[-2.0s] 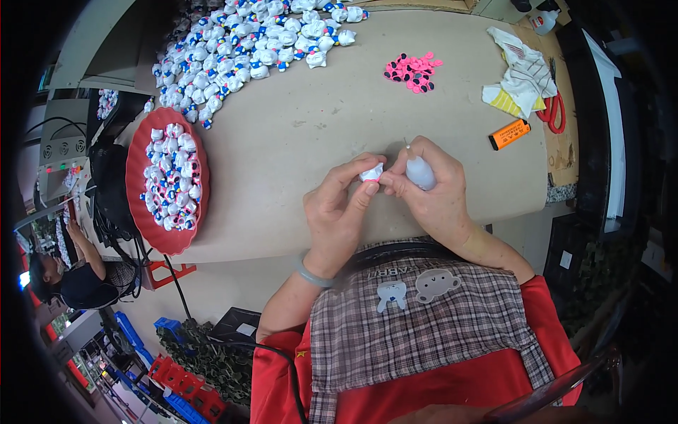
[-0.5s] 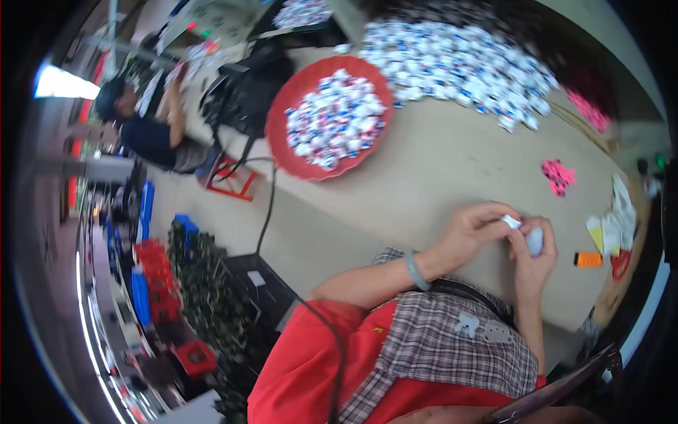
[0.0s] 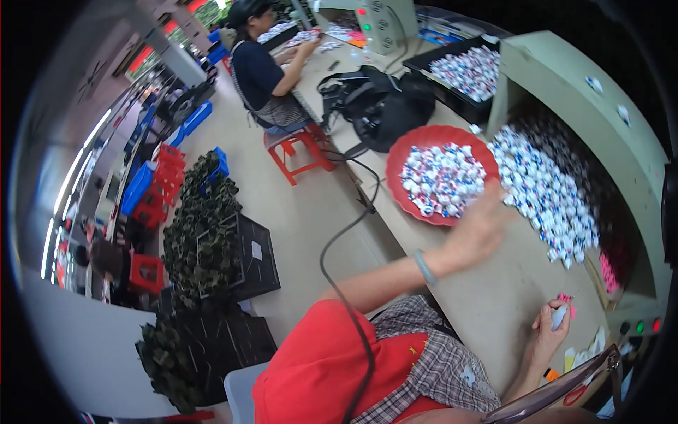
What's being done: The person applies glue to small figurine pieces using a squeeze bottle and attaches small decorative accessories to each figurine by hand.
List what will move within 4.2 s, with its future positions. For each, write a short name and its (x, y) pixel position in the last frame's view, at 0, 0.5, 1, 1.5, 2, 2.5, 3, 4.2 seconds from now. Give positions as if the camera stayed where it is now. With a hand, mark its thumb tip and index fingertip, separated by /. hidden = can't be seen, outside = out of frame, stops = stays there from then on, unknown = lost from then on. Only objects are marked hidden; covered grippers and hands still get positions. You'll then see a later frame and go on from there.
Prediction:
translucent glue squeeze bottle: (558, 316) (573, 288) (575, 284) (576, 280) (571, 284) (565, 291) (558, 293) (556, 291)
left hand: (500, 231)/(512, 217) (541, 235)/(550, 231) (545, 242)/(555, 226) (547, 245)/(553, 234) (542, 251)/(548, 240) (541, 258)/(548, 246) (537, 256)/(547, 246) (559, 242)/(569, 239)
right hand: (549, 305)/(553, 305) (567, 273)/(569, 272) (569, 270)/(569, 270) (569, 266)/(569, 267) (564, 271)/(562, 272) (557, 278)/(556, 279) (550, 282)/(552, 282) (551, 277)/(554, 278)

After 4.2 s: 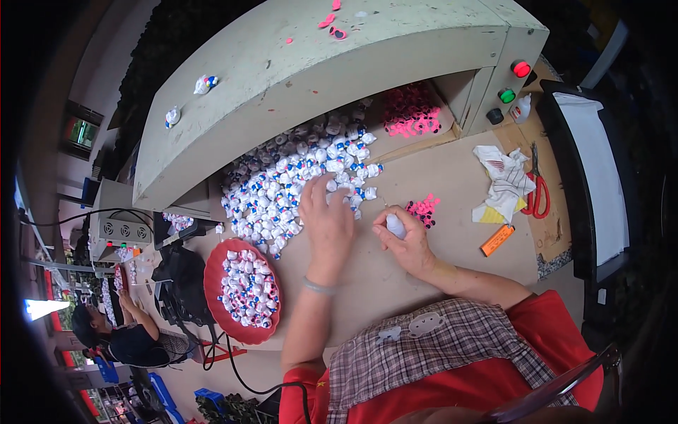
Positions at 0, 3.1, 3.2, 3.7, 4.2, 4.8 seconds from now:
translucent glue squeeze bottle: (395, 225) (425, 191) (425, 186) (418, 187) (428, 188) (430, 202)
white and blue cat figurine: hidden (367, 227) (366, 231) (401, 246) (386, 224) (382, 235)
left hand: (344, 203)/(345, 190) (359, 228)/(363, 215) (361, 235)/(361, 223) (408, 259)/(412, 239) (394, 240)/(390, 207) (382, 245)/(378, 218)
right hand: (376, 228)/(379, 224) (407, 196)/(404, 190) (408, 191)/(406, 185) (402, 192)/(399, 184) (431, 184)/(424, 174) (426, 202)/(429, 179)

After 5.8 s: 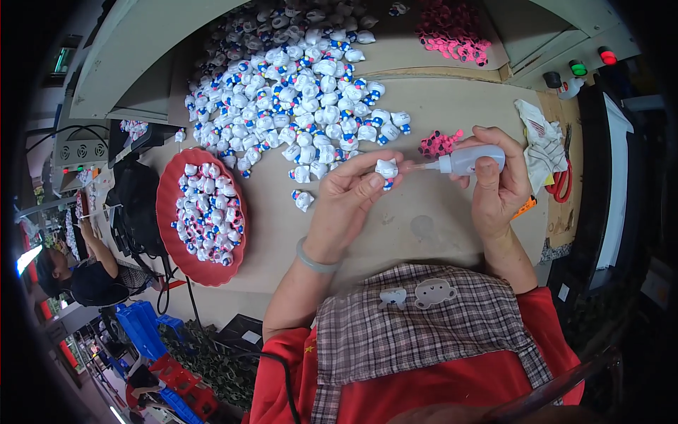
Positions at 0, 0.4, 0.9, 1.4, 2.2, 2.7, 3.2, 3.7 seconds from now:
translucent glue squeeze bottle: (471, 160) (466, 164) (462, 168) (456, 170) (457, 167) (451, 169) (462, 164) (462, 165)
right hand: (484, 157)/(478, 129) (475, 168)/(474, 133) (465, 170)/(470, 138) (454, 172)/(463, 142) (454, 170)/(464, 140) (449, 172)/(458, 143) (468, 166)/(470, 136) (465, 166)/(468, 138)

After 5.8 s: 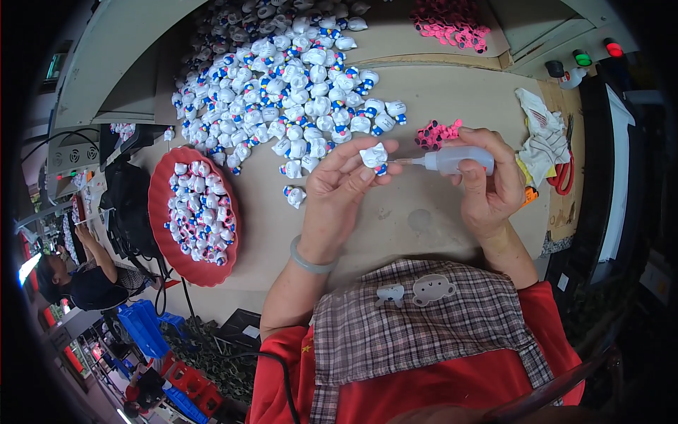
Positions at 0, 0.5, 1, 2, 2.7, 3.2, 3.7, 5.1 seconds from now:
translucent glue squeeze bottle: (460, 160) (473, 134) (491, 126) (530, 210) (543, 193) (485, 173) (470, 170) (475, 186)
white and blue cat figurine: (375, 158) (377, 164) (380, 167) (447, 205) (445, 209) (419, 197) (418, 199) (420, 208)
yellow and white wiping cloth: (525, 170) hidden hidden (492, 214) (507, 178) (535, 153) stops
left hand: (371, 169)/(375, 138) (367, 172)/(377, 139) (368, 180)/(381, 145) (437, 211)/(452, 185) (435, 215)/(451, 189) (413, 204)/(422, 179) (414, 206)/(422, 179) (414, 215)/(427, 189)
right hand: (462, 162)/(467, 130) (473, 138)/(475, 112) (472, 129)/(482, 111) (504, 206)/(513, 197) (521, 187)/(535, 178) (473, 172)/(477, 161) (459, 170)/(468, 163) (455, 196)/(454, 196)

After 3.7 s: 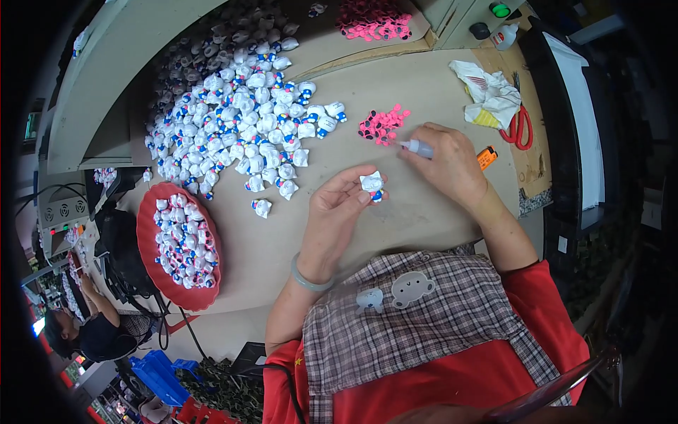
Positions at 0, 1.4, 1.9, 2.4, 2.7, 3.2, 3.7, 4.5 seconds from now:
translucent glue squeeze bottle: (420, 148) (423, 160) (423, 171) (430, 162) (418, 169) (418, 170) (421, 190) (417, 187)
tiny pink sunglasses: hidden (399, 186) (383, 185) (392, 175) (377, 189) (377, 185) (379, 191) hidden
left hand: (368, 192)/(372, 167) (368, 199)/(375, 172) (353, 192)/(362, 166) (360, 191)/(361, 163) (368, 192)/(364, 162) (373, 194)/(372, 166) stops
right hand: (409, 151)/(416, 143) (406, 173)/(406, 175) (394, 186)/(391, 179) (400, 175)/(400, 174) (390, 183)/(388, 182) (389, 179)/(389, 180) (385, 190)/(397, 185) (383, 189)/(392, 186)

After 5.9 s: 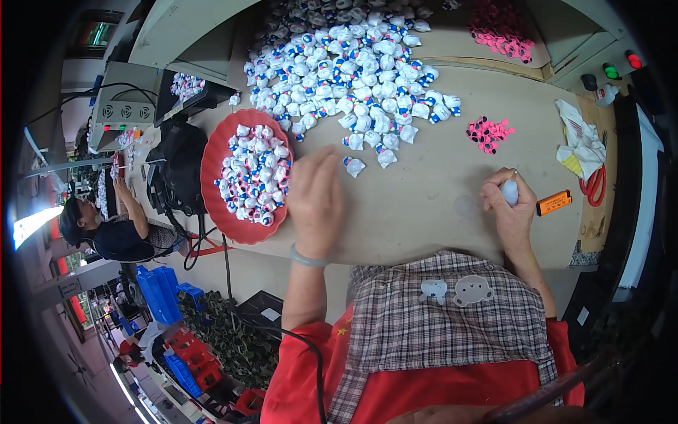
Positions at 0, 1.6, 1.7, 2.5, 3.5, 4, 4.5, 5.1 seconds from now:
translucent glue squeeze bottle: (510, 192) (511, 198) (511, 198) hidden (505, 196) (506, 198) (504, 194) (536, 168)
white and blue cat figurine: (354, 165) (438, 188) stops
left hand: (330, 166)/(331, 152) (438, 203)/(438, 172) (437, 203)/(438, 172) (436, 198)/(436, 168) stops
right hand: (485, 183)/(490, 188) (512, 202)/(520, 173) (511, 202)/(520, 173) unknown

